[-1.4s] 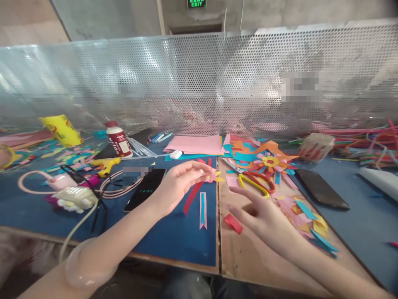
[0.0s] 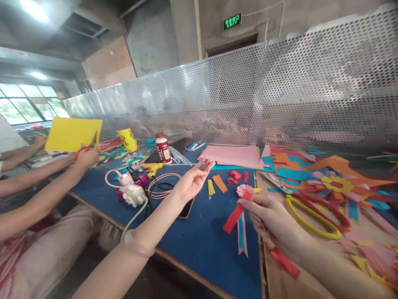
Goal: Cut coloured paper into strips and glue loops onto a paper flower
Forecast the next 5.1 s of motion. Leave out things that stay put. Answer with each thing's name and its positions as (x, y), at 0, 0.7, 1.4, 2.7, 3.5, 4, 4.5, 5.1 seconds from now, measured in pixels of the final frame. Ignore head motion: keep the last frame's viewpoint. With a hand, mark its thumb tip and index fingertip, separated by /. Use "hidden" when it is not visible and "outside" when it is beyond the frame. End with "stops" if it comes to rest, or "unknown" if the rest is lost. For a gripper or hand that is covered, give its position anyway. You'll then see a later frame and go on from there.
red paper strip: (233, 218) (225, 226) (232, 222) (237, 198) (238, 199) (237, 200) (237, 206) (239, 208)
left hand: (204, 174)/(205, 158) (204, 174)/(206, 156) (206, 175)/(208, 157) (236, 201)/(233, 203) (237, 202)/(234, 194) (238, 203)/(236, 197) (234, 197)/(235, 197) (235, 199)/(236, 199)
right hand: (239, 199)/(257, 213) (230, 213)/(232, 220) (233, 207)/(232, 214) (243, 199)/(236, 198) (242, 200)/(234, 198) (242, 201)/(234, 205) (241, 203)/(239, 214) (240, 202)/(240, 210)

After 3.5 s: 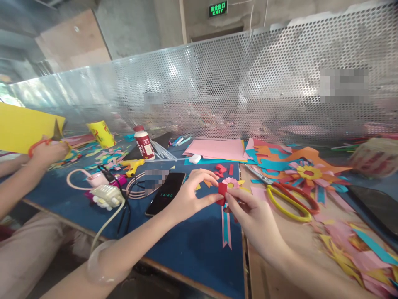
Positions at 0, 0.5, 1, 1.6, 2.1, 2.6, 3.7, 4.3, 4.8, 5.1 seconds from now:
red paper strip: (222, 194) (222, 195) (221, 201) (223, 202) (225, 202) (237, 196) (258, 206) (263, 216) (250, 189) (244, 177)
left hand: (221, 197)/(217, 189) (221, 199)/(220, 192) (217, 193)/(219, 192) (219, 195)/(219, 194) (219, 196)/(220, 196) (207, 175)/(216, 176) (188, 160)/(207, 159) (196, 165)/(211, 163) (185, 167)/(192, 165) (186, 166)/(196, 164)
right hand: (226, 195)/(217, 194) (225, 196)/(218, 200) (224, 199)/(222, 210) (224, 197)/(223, 205) (227, 196)/(227, 201) (236, 186)/(234, 193) (257, 198)/(261, 212) (255, 205)/(254, 207) (250, 191)/(252, 198) (238, 173)/(236, 177)

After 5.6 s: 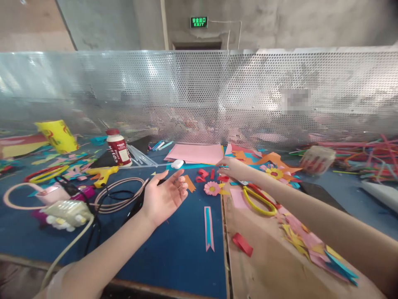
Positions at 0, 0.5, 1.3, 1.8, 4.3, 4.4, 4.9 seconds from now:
left hand: (171, 174)/(181, 171) (169, 174)/(180, 170) (165, 169)/(182, 165) (168, 171)/(184, 166) (205, 177)/(209, 178) stops
right hand: (219, 172)/(218, 173) (240, 243)/(236, 237) (192, 191)/(187, 193) (194, 191)/(191, 196) (261, 244)/(262, 260) (254, 225)/(256, 236) unknown

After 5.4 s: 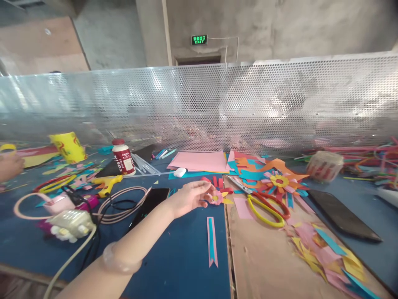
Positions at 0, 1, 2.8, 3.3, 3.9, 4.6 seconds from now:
left hand: (211, 184)/(211, 190) (225, 207)/(219, 213) (215, 202)/(213, 205) (210, 199)/(210, 201) (212, 191)/(212, 196) (218, 197)/(220, 204)
right hand: (207, 266)/(201, 258) (231, 207)/(231, 217) unknown

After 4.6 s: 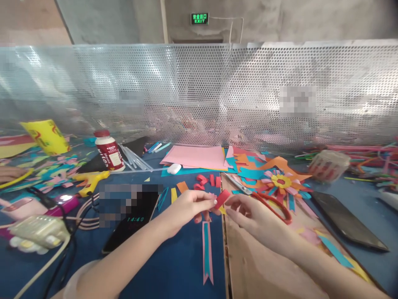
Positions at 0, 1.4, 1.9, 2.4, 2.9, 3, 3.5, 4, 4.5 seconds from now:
red paper loop: (222, 199) (226, 207) (222, 209) (202, 202) (194, 192) (194, 192) (194, 197) (193, 196) (196, 200)
red paper strip: (218, 182) (218, 182) (218, 182) (218, 183) (217, 191) (218, 191) (216, 190) stops
left hand: (217, 203)/(218, 210) (219, 214)/(219, 223) (220, 213)/(216, 217) (198, 204)/(195, 209) (192, 198)/(189, 204) (193, 198)/(189, 205) (195, 190)/(189, 199) (189, 192)/(196, 189) (191, 194)/(194, 196)
right hand: (227, 207)/(225, 207) (225, 222)/(225, 229) (225, 224)/(230, 225) (216, 182)/(218, 182) (217, 185)/(217, 184) (216, 187)/(216, 183) (211, 186)/(214, 186) (206, 213)/(208, 194) (210, 222)/(207, 200)

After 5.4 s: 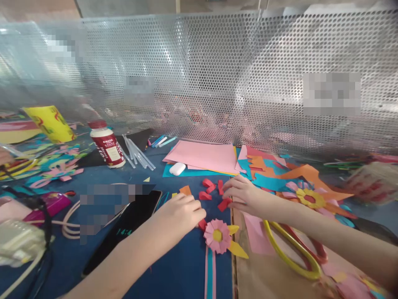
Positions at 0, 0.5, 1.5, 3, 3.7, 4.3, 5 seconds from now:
red paper strip: (224, 204) (227, 215) stops
small red paper loop: (221, 187) (221, 187) (222, 190) (209, 211) stops
left hand: (198, 216)/(197, 223) (199, 217)/(200, 222) (199, 219)/(205, 220) (207, 233)/(203, 218) (222, 264)/(211, 248) (222, 259)/(212, 246) (221, 260)/(211, 245)
right hand: (228, 204)/(223, 202) (231, 215)/(227, 215) (220, 186)/(217, 182) (217, 210)/(210, 203) (231, 217)/(226, 217) (226, 212)/(219, 209) (202, 196)/(204, 193)

